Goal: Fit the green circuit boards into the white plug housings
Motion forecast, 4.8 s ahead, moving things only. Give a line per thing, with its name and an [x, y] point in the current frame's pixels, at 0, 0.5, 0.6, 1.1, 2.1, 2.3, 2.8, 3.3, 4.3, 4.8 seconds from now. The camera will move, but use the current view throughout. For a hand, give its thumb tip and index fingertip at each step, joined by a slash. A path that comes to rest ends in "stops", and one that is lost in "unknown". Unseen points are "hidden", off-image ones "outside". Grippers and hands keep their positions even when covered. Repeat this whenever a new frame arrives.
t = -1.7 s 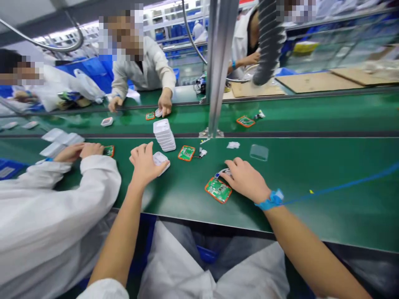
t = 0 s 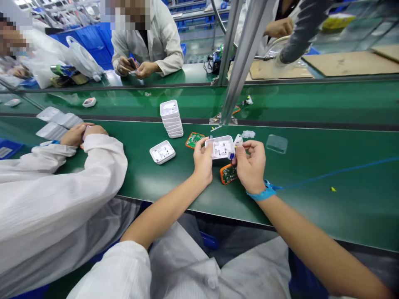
white plug housing: [220, 148] [230, 146] [229, 149] [221, 152] [232, 153] [232, 152] [228, 156] [233, 155] [255, 92] [210, 95]
green circuit board with orange rim: [228, 174] [239, 169] [241, 170] hidden hidden hidden hidden hidden [251, 106] [233, 98]
left hand: [216, 140]/[209, 141] [234, 158]/[224, 142] [233, 156]/[225, 145] [228, 147]/[218, 150] [232, 173]/[233, 147] [233, 173]/[233, 149] [232, 173]/[235, 147] [231, 167]/[234, 145] [235, 166]/[236, 144] [233, 163]/[235, 164]
right hand: [235, 146]/[241, 147] [234, 146]/[236, 146] [232, 147]/[233, 148] [225, 158]/[224, 153] [232, 155]/[231, 158] [231, 156]/[229, 158] [233, 161]/[230, 160] [232, 158]/[235, 157] [250, 98]/[250, 102] [279, 108]/[277, 109]

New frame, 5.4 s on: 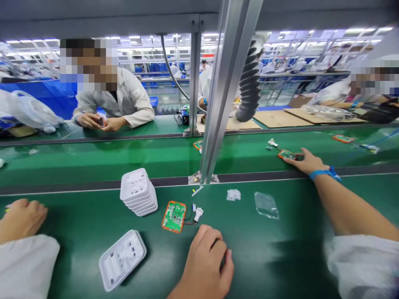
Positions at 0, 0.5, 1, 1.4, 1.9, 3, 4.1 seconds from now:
green circuit board with orange rim: [287, 155] [269, 210] outside outside hidden outside hidden
left hand: [226, 256]/[231, 259] [222, 263]/[228, 236] [221, 236]/[215, 224] [241, 258]/[231, 238] [245, 263]/[233, 243] [235, 249]/[230, 245] [203, 260]/[196, 237]
right hand: [283, 158]/[300, 152] [259, 196]/[283, 163] [223, 277]/[232, 228] [234, 228]/[220, 216] [241, 241]/[222, 229] [236, 240]/[233, 246] [230, 250]/[228, 254]

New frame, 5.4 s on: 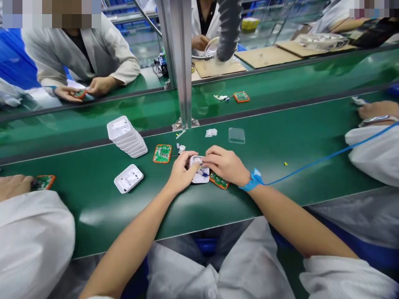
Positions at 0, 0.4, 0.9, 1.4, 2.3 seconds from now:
green circuit board with orange rim: [219, 179] [212, 169] [227, 152] [229, 155] hidden
white plug housing: [199, 169] [199, 166] [201, 164] [201, 164] [199, 160]
left hand: [199, 164]/[199, 155] [202, 165]/[198, 155] [209, 181]/[201, 154] [208, 179]/[201, 153] [203, 176]/[196, 149]
right hand: [203, 162]/[202, 162] [199, 171]/[201, 163] [205, 162]/[204, 165] stops

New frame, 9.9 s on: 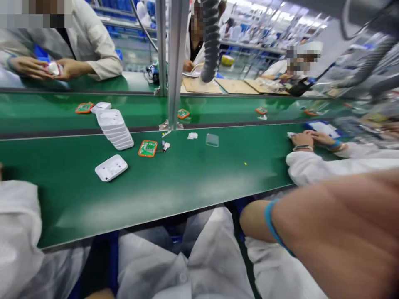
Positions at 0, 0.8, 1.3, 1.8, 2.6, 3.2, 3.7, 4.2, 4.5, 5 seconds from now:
green circuit board with orange rim: [148, 149] [148, 149] [145, 153] [167, 180] [165, 183] [167, 185] [167, 186] [168, 183] [173, 177] [174, 176]
small white strip with yellow tab: [166, 134] [166, 134] [166, 134] [166, 134] [184, 148] [177, 151] [177, 157] [177, 155] [185, 145] [180, 148]

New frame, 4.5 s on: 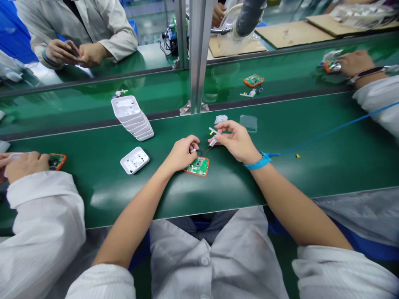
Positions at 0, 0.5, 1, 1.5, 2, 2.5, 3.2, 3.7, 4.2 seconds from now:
green circuit board with orange rim: [254, 81] [254, 81] [254, 81] [254, 81] [254, 81] [206, 85] [251, 34] [237, 136] [239, 131]
small white strip with yellow tab: [213, 131] [206, 135] hidden hidden hidden hidden hidden hidden [205, 135]
left hand: [193, 153]/[200, 146] [195, 149]/[197, 148] [203, 140]/[195, 135] [202, 144]/[199, 145] [201, 145]/[198, 146] [201, 147]/[205, 146] [199, 143]/[200, 142] [204, 143]/[203, 138] [199, 142]/[198, 142]
right hand: [212, 136]/[215, 129] [205, 137]/[201, 137] [205, 136]/[203, 138] [206, 139]/[203, 144] [206, 138]/[203, 141] [211, 85]/[213, 83] [234, 39]/[245, 25] [224, 143]/[230, 131] [203, 138]/[200, 138]

